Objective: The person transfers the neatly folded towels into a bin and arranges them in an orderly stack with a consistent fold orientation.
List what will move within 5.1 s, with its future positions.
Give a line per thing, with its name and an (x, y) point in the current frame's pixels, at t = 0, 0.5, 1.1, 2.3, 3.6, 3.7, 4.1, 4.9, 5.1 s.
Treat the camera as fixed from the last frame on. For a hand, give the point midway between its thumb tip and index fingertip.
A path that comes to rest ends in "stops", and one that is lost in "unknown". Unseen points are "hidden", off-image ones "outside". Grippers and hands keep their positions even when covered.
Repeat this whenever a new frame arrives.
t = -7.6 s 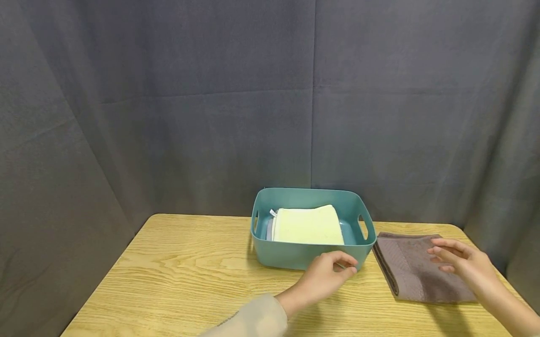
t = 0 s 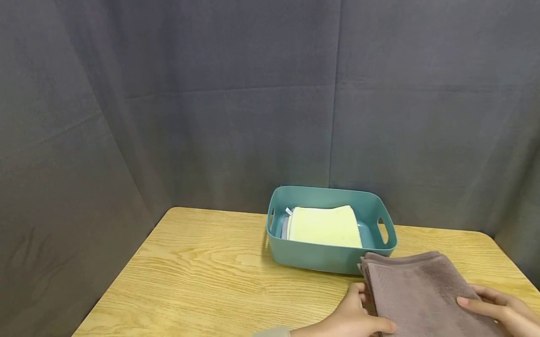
folded brown towel: (424, 300) (402, 299) (386, 298) (351, 293) (340, 270) (339, 266) (331, 250) (331, 234) (331, 229)
left hand: (376, 299) (355, 298) (340, 295) (309, 278) (297, 250) (295, 247) (290, 234) (292, 221) (293, 217)

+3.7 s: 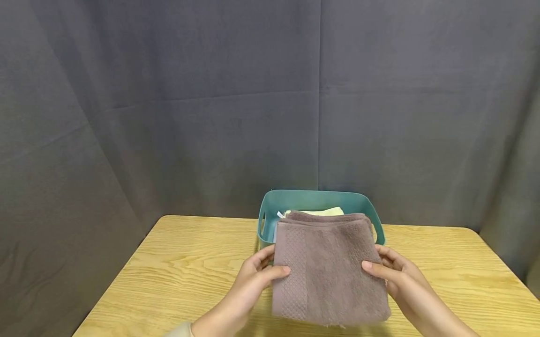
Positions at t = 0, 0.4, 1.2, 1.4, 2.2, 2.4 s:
folded brown towel: (328, 267) (320, 251) (320, 235) (320, 231) (318, 219) (316, 217)
left hand: (285, 250) (280, 237) (282, 224) (283, 220) (282, 210) (281, 208)
right hand: (361, 248) (351, 233) (349, 220) (350, 216) (346, 206) (345, 204)

